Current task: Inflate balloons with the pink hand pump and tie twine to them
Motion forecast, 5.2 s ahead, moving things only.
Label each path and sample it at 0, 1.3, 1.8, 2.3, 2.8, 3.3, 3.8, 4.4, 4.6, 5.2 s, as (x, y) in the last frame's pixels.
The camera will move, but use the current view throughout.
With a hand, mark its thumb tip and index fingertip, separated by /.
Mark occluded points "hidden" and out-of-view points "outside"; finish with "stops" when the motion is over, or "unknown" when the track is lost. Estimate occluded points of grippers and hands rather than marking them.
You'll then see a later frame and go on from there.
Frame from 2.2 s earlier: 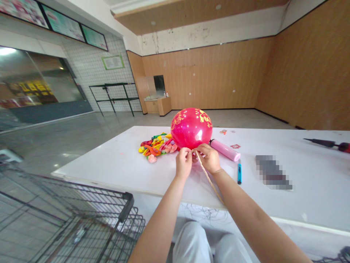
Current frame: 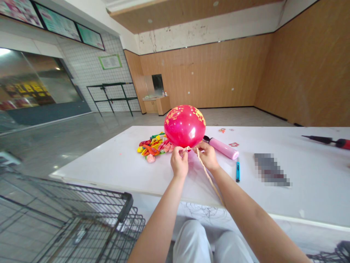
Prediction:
red balloon with gold print: (185, 127) (172, 128) (176, 127) (179, 125) (192, 124) (194, 121) (193, 123) (195, 127) stops
length of beige twine: (208, 177) (209, 176) (208, 178) (208, 178) (208, 178) (205, 186) (220, 198) (222, 201) (222, 202) (206, 195)
blue craft knife: (238, 170) (238, 170) (238, 170) (238, 170) (238, 170) (238, 170) (240, 173) (244, 176) (246, 174) (209, 176)
left hand: (184, 152)/(184, 151) (185, 151)/(185, 152) (187, 151)/(188, 150) (189, 150)/(189, 147) (192, 149)/(194, 154) (192, 150)/(192, 154) (196, 153)/(195, 156) (197, 154)/(195, 156) (194, 154)/(192, 157) (185, 164)/(184, 164)
right hand: (193, 148)/(193, 150) (193, 147)/(194, 150) (193, 149)/(193, 149) (195, 154)/(193, 152) (197, 153)/(191, 147) (202, 143)/(196, 143) (224, 162)/(225, 160) (244, 174)/(245, 173) (251, 178)/(247, 178) (212, 178)/(208, 183)

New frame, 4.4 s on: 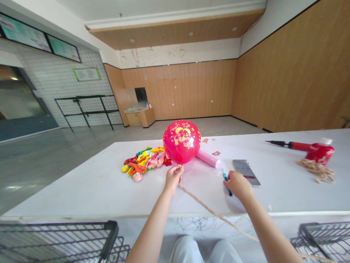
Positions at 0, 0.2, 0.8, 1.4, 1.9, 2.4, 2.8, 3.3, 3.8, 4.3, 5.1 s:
length of beige twine: (211, 211) (212, 212) (197, 208) (194, 209) (195, 206) (196, 203) (197, 202) (201, 207) (208, 213) (185, 200) outside
blue craft knife: (227, 183) (228, 181) (197, 188) (190, 178) (195, 174) (195, 175) (195, 175) (204, 174) (220, 180) (230, 185) (230, 185)
left hand: (185, 168)/(183, 170) (183, 168)/(181, 171) (175, 179)/(173, 180) (177, 176)/(172, 177) (186, 172)/(185, 164) (187, 171)/(188, 166) (185, 170)/(187, 172) (180, 170)/(182, 169) (181, 170)/(182, 170) (181, 169)/(180, 172) (180, 170)/(178, 172)
right hand: (228, 181)/(228, 180) (233, 184)/(231, 185) (200, 190)/(197, 195) (185, 177)/(185, 179) (190, 174)/(188, 174) (191, 174)/(189, 174) (192, 173)/(190, 174) (202, 173)/(197, 172) (221, 179)/(219, 178) (185, 207)/(187, 215) (180, 245)/(179, 243)

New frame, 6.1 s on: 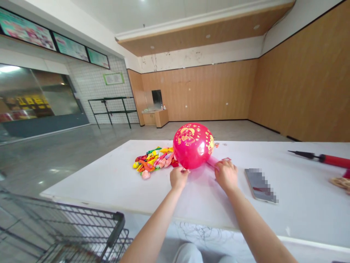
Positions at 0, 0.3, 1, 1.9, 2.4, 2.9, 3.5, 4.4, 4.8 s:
red balloon with gold print: (194, 145) (193, 134) (194, 122) hidden hidden hidden hidden hidden hidden
peach balloon: hidden hidden hidden hidden (186, 163) (194, 172) (195, 171) (189, 172) (185, 158)
left hand: (188, 170)/(188, 173) (194, 152)/(194, 155) (189, 173)/(190, 167) (165, 162)/(166, 164) (180, 158)/(182, 159) (189, 163)/(189, 169) (190, 168)/(189, 168) (191, 165)/(191, 166) (185, 158)/(183, 157)
right hand: (217, 169)/(215, 168) (218, 167)/(215, 167) (216, 169)/(212, 170) (213, 170)/(210, 172) (205, 169)/(201, 168) (201, 173)/(203, 175) (198, 164)/(200, 166) (194, 171)/(190, 171) (219, 166)/(216, 162)

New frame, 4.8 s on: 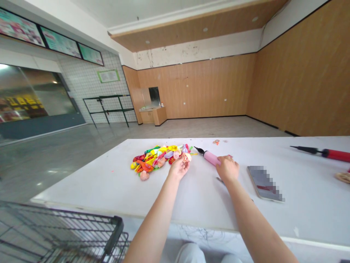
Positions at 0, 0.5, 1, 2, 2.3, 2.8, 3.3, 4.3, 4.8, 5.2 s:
pink hand pump: (213, 159) (212, 157) (201, 165) (202, 181) (201, 181) (201, 180) (201, 180) (199, 182) stops
peach balloon: (185, 157) (179, 158) (176, 155) (175, 158) stops
left hand: (184, 157)/(183, 156) (179, 157)/(177, 155) (175, 155)/(175, 155) (175, 155)/(175, 156) (177, 154)/(178, 155) (177, 153)/(177, 155) (180, 154)/(179, 153) (177, 155)/(177, 155) unknown
right hand: (220, 164)/(217, 160) (215, 163)/(217, 156) (200, 165)/(200, 166) (198, 175)/(198, 175) (198, 175)/(197, 175) (197, 173)/(196, 173) (197, 174)/(194, 173) (194, 178)/(194, 178) stops

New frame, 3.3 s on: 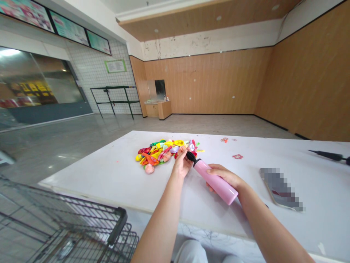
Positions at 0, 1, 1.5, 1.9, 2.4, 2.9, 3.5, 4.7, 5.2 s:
right hand: (207, 172)/(203, 170) (203, 176)/(202, 175) (202, 176)/(201, 175) (202, 177)/(201, 175) (202, 175)/(200, 173) (205, 172)/(200, 170) (203, 173)/(198, 167) (201, 180)/(200, 179) (202, 180)/(203, 180)

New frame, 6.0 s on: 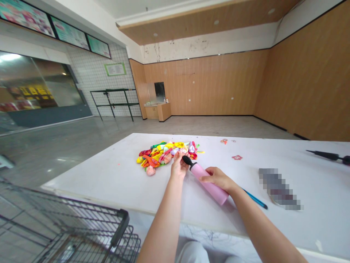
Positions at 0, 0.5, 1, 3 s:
pink hand pump: (207, 182) (206, 181) (211, 191) (209, 192)
right hand: (200, 180)/(204, 180) (203, 184)/(206, 178) (216, 204)/(211, 180) (215, 203)/(211, 180)

